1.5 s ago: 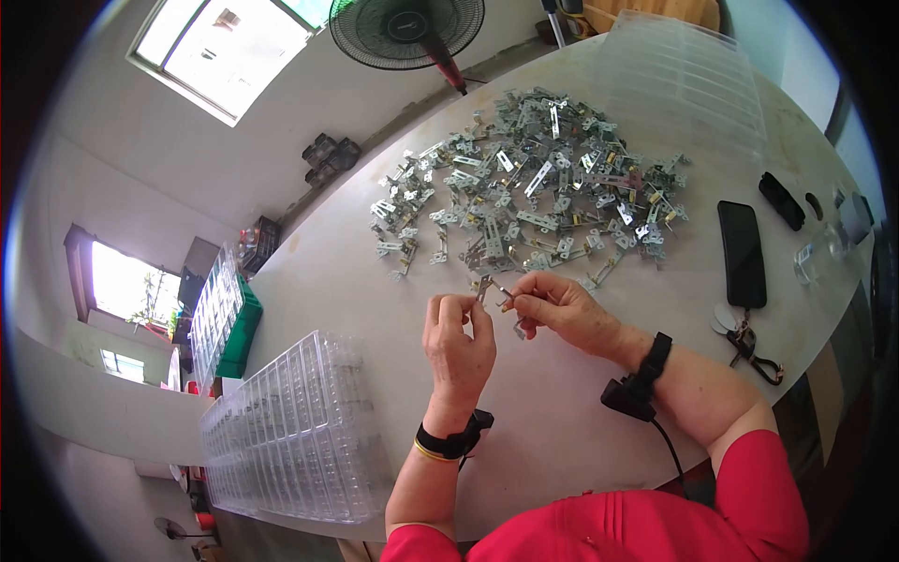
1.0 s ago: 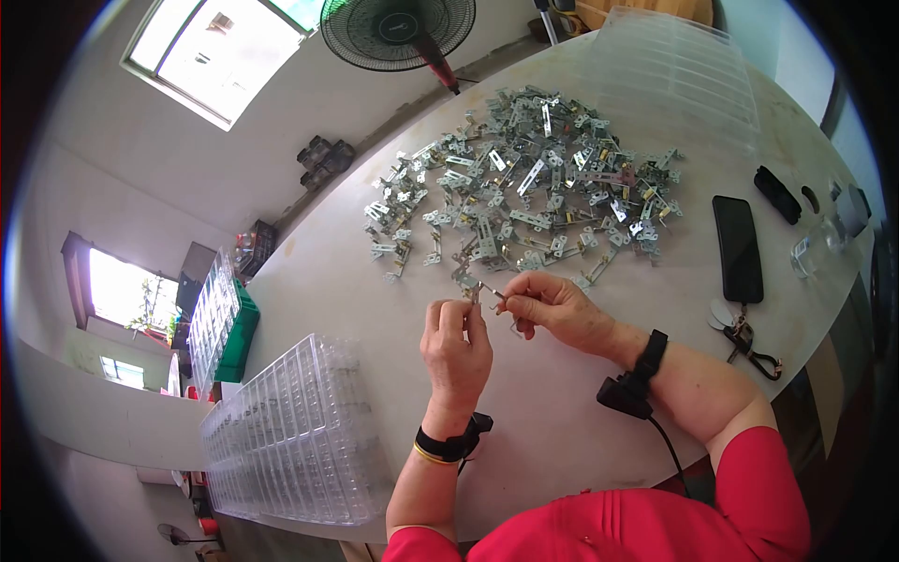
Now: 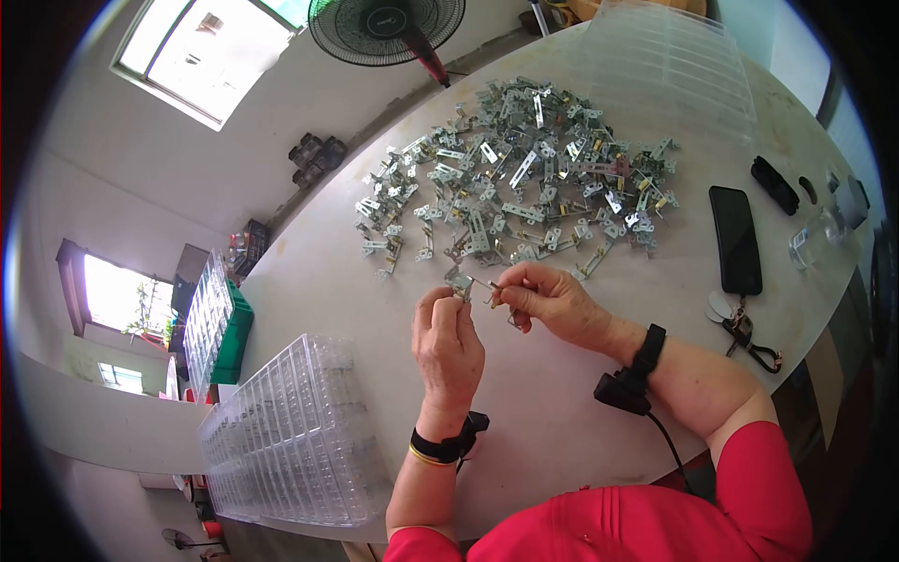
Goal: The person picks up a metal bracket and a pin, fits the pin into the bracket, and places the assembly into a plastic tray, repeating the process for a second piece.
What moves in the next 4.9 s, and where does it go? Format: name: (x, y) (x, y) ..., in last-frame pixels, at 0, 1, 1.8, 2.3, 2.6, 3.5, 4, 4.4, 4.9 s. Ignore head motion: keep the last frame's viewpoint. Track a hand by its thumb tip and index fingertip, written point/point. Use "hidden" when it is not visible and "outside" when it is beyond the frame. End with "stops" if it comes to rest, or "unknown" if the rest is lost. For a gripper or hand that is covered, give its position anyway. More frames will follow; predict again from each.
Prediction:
slotted metal bracket: (458, 285) (459, 299) (477, 302) (458, 300) (456, 300) (483, 309) (503, 315) (486, 301) (406, 296)
slotted metal bracket: (508, 313) (512, 316) (511, 319) (508, 293) (503, 302) stops
thin metal pin: (487, 284) (486, 299) (493, 294) (504, 272) (502, 277) (502, 273) (500, 282) (504, 275) (496, 380)
left hand: (462, 305)/(460, 304) (471, 313)/(456, 306) (487, 319)/(474, 314) (471, 319)/(455, 315) (467, 319)/(450, 314) (466, 322)/(450, 307) (498, 325)/(491, 312) (484, 312)/(480, 311) (388, 274)/(403, 273)
right hand: (508, 293)/(498, 291) (501, 308)/(502, 300) (503, 305)/(506, 297) (510, 287)/(515, 282) (511, 284)/(515, 278) (512, 281)/(513, 280) (509, 287)/(511, 288) (514, 276)/(515, 277) (494, 424)/(496, 425)

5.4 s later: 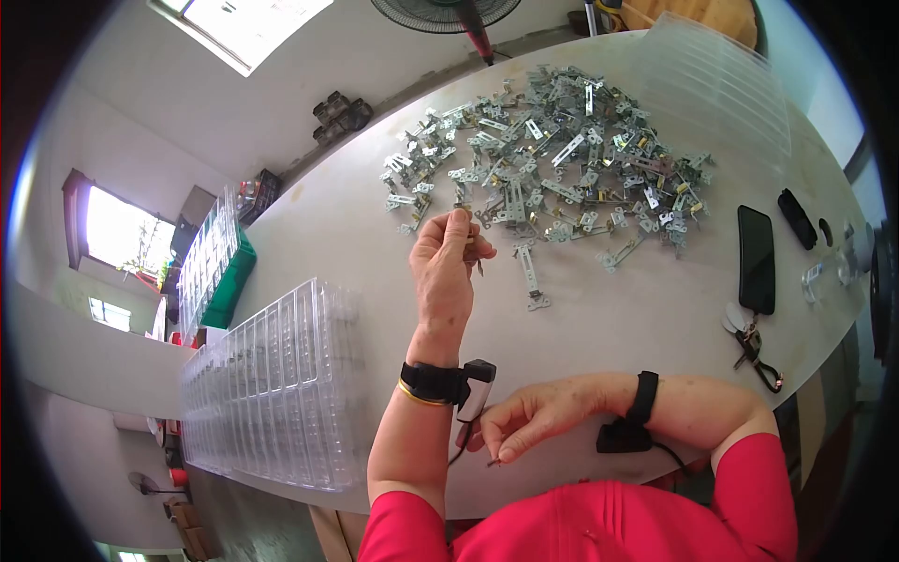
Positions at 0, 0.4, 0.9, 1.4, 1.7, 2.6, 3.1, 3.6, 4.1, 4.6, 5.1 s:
slotted metal bracket: (471, 239) (486, 268) (487, 267) (496, 272) (504, 276) (509, 290) (492, 273) (510, 277) (518, 287) (515, 291) (502, 289)
thin metal pin: (493, 462) (496, 452) (519, 264) (515, 270) (516, 270) (531, 257) (522, 263) (521, 268) (522, 274) (530, 263) (515, 279)
left hand: (455, 213)/(469, 217) (472, 246)/(488, 250) (472, 257)/(487, 270) (488, 263)/(497, 278) (501, 268)/(504, 281) (520, 284)/(514, 293) (483, 262)/(493, 278) (497, 270)/(503, 285) (504, 281)/(508, 292) (510, 285)/(515, 299) (491, 272)/(505, 287)
right hand: (504, 458)/(505, 458) (507, 447)/(511, 450) (531, 272)/(526, 282) (529, 277)/(527, 284) (530, 276)/(528, 276) (534, 270)/(536, 273) (531, 275)/(530, 277) (531, 276)/(530, 278) (536, 270)/(527, 278) (537, 264)/(534, 268) (526, 289)/(528, 285)

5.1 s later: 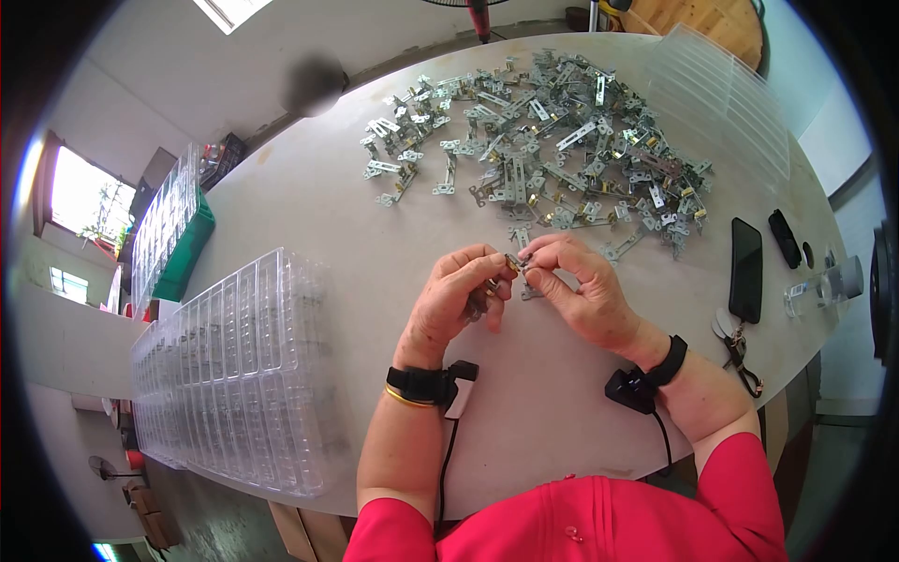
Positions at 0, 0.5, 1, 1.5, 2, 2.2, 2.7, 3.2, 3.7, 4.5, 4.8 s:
slotted metal bracket: (503, 274) (512, 240) (484, 248) (497, 244) (496, 247) (495, 253) (506, 262) (517, 276) (496, 245) (498, 262) (506, 268)
thin metal pin: (523, 264) (544, 232) (526, 256) (520, 253) (523, 252) (526, 254) (526, 251) (545, 247) (530, 256) (543, 256) (530, 249)
left hand: (494, 254)/(506, 273) (481, 238)/(504, 231) (466, 234)/(486, 231) (487, 243)/(499, 247) (497, 246)/(496, 245) (504, 251)/(502, 249) (514, 261)/(512, 255) (521, 273)/(522, 267) (491, 247)/(495, 252) (509, 262)/(504, 263) (517, 268)/(512, 268)
right hand: (535, 276)/(537, 272) (564, 236)/(555, 236) (542, 255)/(534, 261) (536, 267)/(526, 266) (537, 267)/(530, 265) (540, 263)/(536, 251) (536, 265)/(532, 260) (546, 260)/(552, 262) (538, 266)/(539, 267) (544, 262)/(536, 253) (544, 256)/(534, 259)

